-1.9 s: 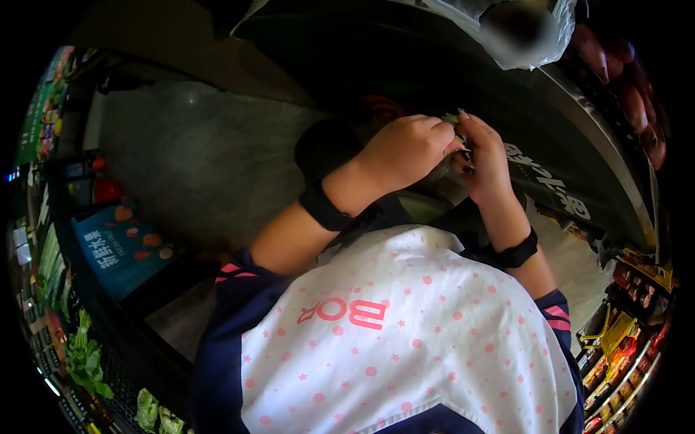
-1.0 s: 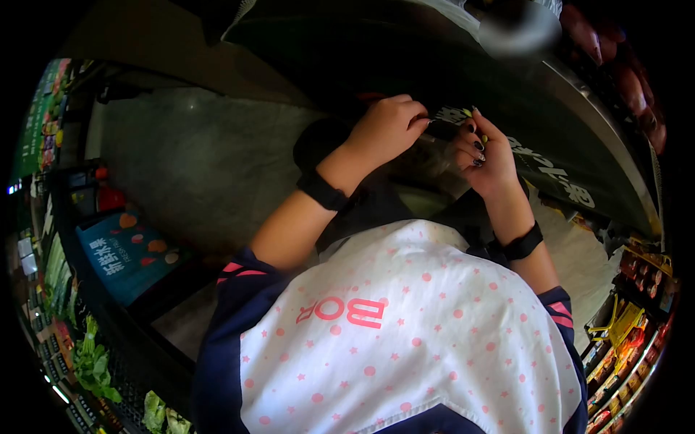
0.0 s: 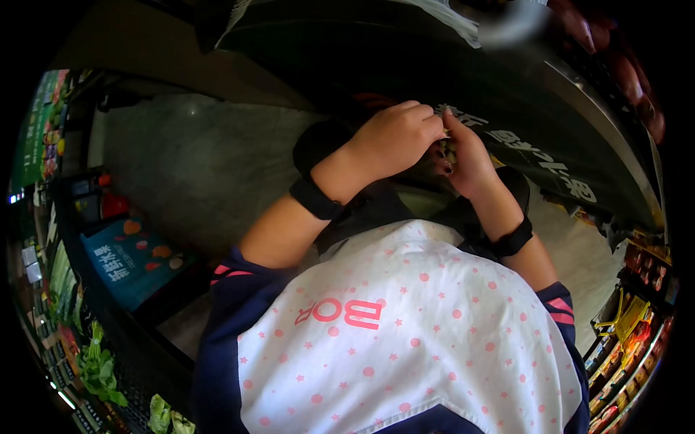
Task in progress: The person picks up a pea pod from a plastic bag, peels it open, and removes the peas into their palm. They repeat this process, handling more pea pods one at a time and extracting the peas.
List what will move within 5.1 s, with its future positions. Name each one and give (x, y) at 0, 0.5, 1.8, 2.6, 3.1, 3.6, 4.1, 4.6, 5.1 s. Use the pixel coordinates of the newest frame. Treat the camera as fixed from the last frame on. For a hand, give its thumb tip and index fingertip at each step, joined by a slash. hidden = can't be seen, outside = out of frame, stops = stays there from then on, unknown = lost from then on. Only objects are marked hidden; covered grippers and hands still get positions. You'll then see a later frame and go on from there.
green pea pod: hidden hidden hidden hidden hidden outside (492, 142) (464, 133) (477, 106)
handful of shelled peas: (448, 153) hidden (478, 150) (482, 163) (492, 167) hidden hidden hidden hidden
left hand: (435, 133)/(431, 131) (440, 146)/(432, 138) (418, 127)/(420, 121) outside outside outside (475, 123)/(478, 108) (448, 125)/(443, 121) (471, 104)/(459, 105)
right hand: (447, 107)/(439, 130) (442, 115)/(433, 141) (478, 124)/(467, 127) (481, 128)/(466, 126) (491, 134)/(479, 141) (490, 130)/(478, 134) (505, 108)/(483, 147) (463, 130)/(464, 150) (486, 100)/(473, 123)

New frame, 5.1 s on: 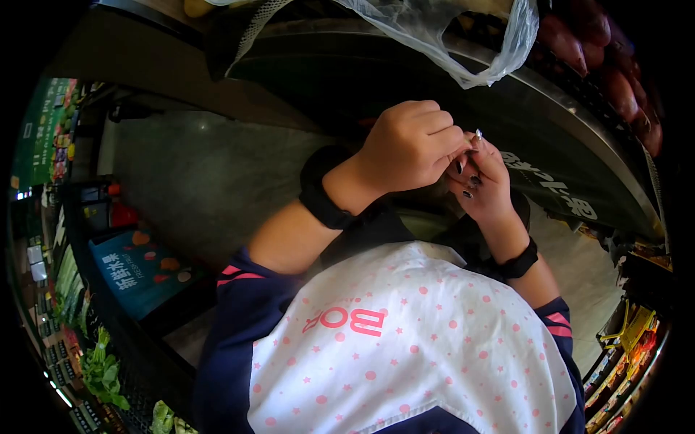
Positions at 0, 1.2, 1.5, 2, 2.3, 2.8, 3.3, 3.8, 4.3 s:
green pea pod: (468, 141) (431, 139) (442, 166) (454, 165) (451, 171) (441, 158) (451, 159) (456, 160) (446, 135)
left hand: (462, 140)/(450, 142) (429, 146)/(435, 137) (437, 175)/(432, 161) (449, 172)/(445, 169) (452, 183)/(443, 190) (435, 135)/(445, 152) (448, 166)/(442, 152) (456, 166)/(448, 153) (431, 123)/(433, 121)
right hand: (477, 135)/(464, 157) (445, 145)/(439, 172) (447, 149)/(447, 172) (455, 158)/(454, 177) (451, 172)/(449, 191) (462, 151)/(461, 174) (449, 141)/(437, 142) (451, 143)/(440, 143) (455, 138)/(450, 147)

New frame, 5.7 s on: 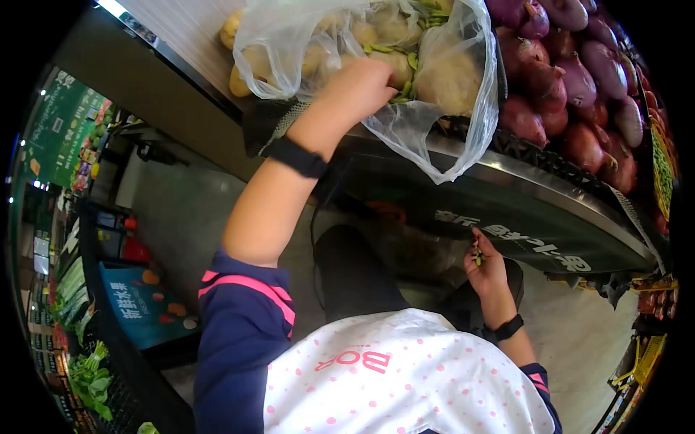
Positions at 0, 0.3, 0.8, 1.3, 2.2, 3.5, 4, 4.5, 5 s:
green pea pod: hidden hidden (454, 211) (435, 245) (442, 226) (437, 222) (441, 234) (444, 244) (448, 229)
handful of shelled peas: (478, 257) (478, 264) (474, 262) hidden hidden (448, 250) (446, 255) (452, 251) (458, 248)
left hand: (389, 87)/(388, 80) (400, 83)/(398, 78) (449, 197)/(441, 192) (432, 249)/(429, 246) (432, 246)/(435, 242) (435, 229)/(433, 219) (437, 240)/(431, 238) (442, 252)/(443, 243) (444, 232)/(441, 230)
right hand: (482, 234)/(474, 227) (481, 240)/(475, 240) (479, 227)/(462, 248) (448, 232)/(439, 254) (454, 217)/(445, 239) (453, 217)/(446, 247) (446, 217)/(439, 250) (447, 230)/(442, 257) (454, 220)/(449, 249)

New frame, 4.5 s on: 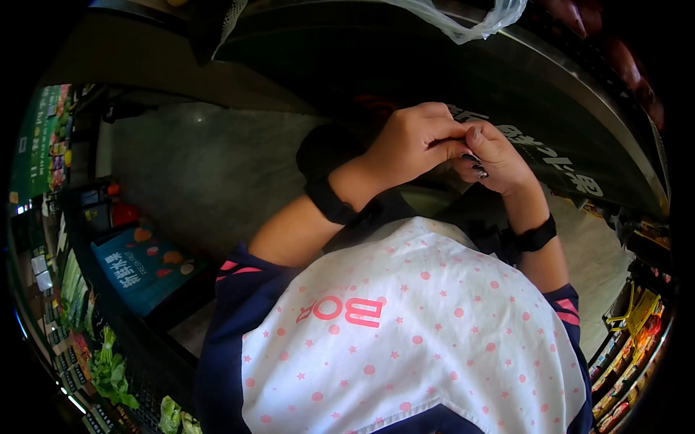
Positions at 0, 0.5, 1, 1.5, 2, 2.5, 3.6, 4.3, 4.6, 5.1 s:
green pea pod: (466, 135) (470, 116) hidden hidden hidden hidden hidden hidden hidden hidden
green pea pod: hidden hidden hidden hidden hidden outside (473, 108) (493, 114) (463, 115) (457, 115)
handful of shelled peas: (473, 147) (479, 144) (485, 141) (491, 157) (498, 152) (492, 154) hidden (493, 146) hidden hidden
left hand: (463, 146)/(465, 133) (466, 119)/(461, 117) (423, 111)/(425, 106) (357, 32)/(383, 28) outside outside (467, 113)/(448, 112) (431, 128)/(440, 116) (462, 117)/(468, 101) (460, 136)/(444, 126)
right hand: (471, 116)/(464, 153) (478, 104)/(472, 143) (493, 120)/(478, 120) (493, 129)/(479, 116) (501, 130)/(493, 125) (492, 125)/(478, 117) (477, 93)/(468, 123) (503, 100)/(490, 117) (475, 99)/(460, 126) (466, 108)/(459, 139)

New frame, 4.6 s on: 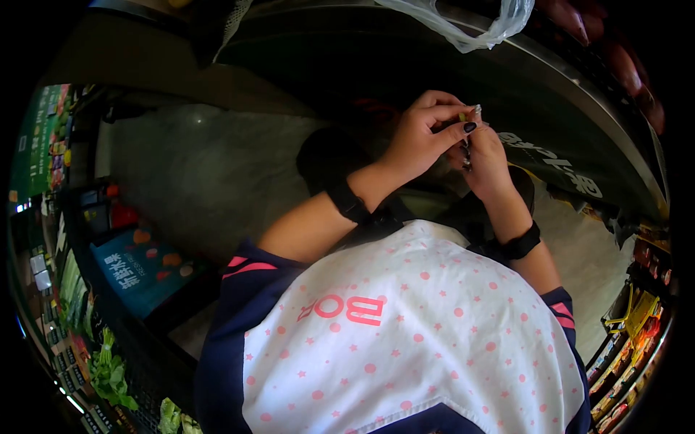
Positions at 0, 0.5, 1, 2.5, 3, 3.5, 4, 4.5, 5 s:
green pea pod: (464, 120) (459, 120) (468, 137) (474, 125) (472, 139) (466, 129) (462, 124) (466, 127) (468, 129)
handful of shelled peas: hidden hidden hidden (481, 155) (474, 165) (470, 155) (468, 154) (470, 145) (471, 149)
left hand: (463, 122)/(469, 106) (461, 142)/(445, 132) (469, 153)/(455, 146) (470, 135)/(461, 132) (465, 148)/(455, 145) (457, 129)/(453, 125) (463, 129)/(462, 122) (458, 119)/(462, 116) (463, 123)/(464, 120)
right hand: (476, 104)/(461, 131) (467, 113)/(459, 144) (464, 131)/(467, 153) (490, 111)/(475, 136) (482, 112)/(463, 146) (472, 108)/(459, 137) (473, 108)/(460, 132) (477, 103)/(463, 128) (479, 106)/(463, 122)

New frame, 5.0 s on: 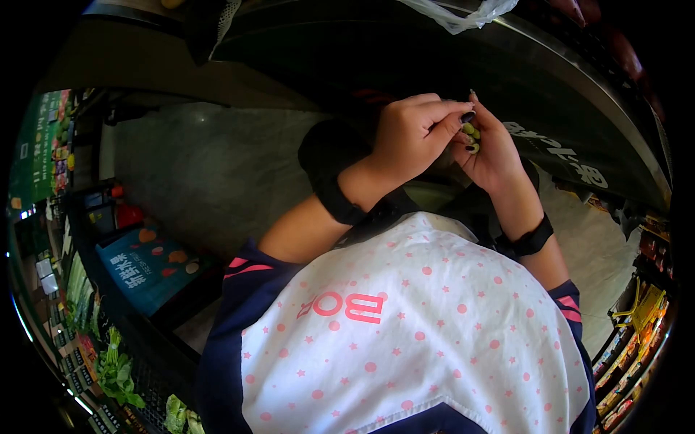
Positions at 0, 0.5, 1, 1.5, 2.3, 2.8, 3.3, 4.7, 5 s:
green pea pod: (467, 115) (455, 107) (445, 106) (442, 99) hidden hidden hidden hidden hidden
handful of shelled peas: (471, 136) (466, 138) (468, 137) (467, 134) (459, 152) (459, 154) (462, 149) hidden hidden
left hand: (460, 109)/(462, 105) (454, 113)/(455, 103) (455, 111)/(455, 103) (444, 94)/(452, 90) (441, 149)/(428, 138) (444, 150)/(434, 144) (455, 130)/(447, 128) (381, 128)/(384, 130) (371, 142)/(374, 141)
right hand: (477, 92)/(462, 108) (474, 93)/(450, 109) (480, 91)/(458, 113) (468, 95)/(457, 110) (454, 116)/(444, 129) (452, 120)/(445, 133) (459, 120)/(450, 125) unknown

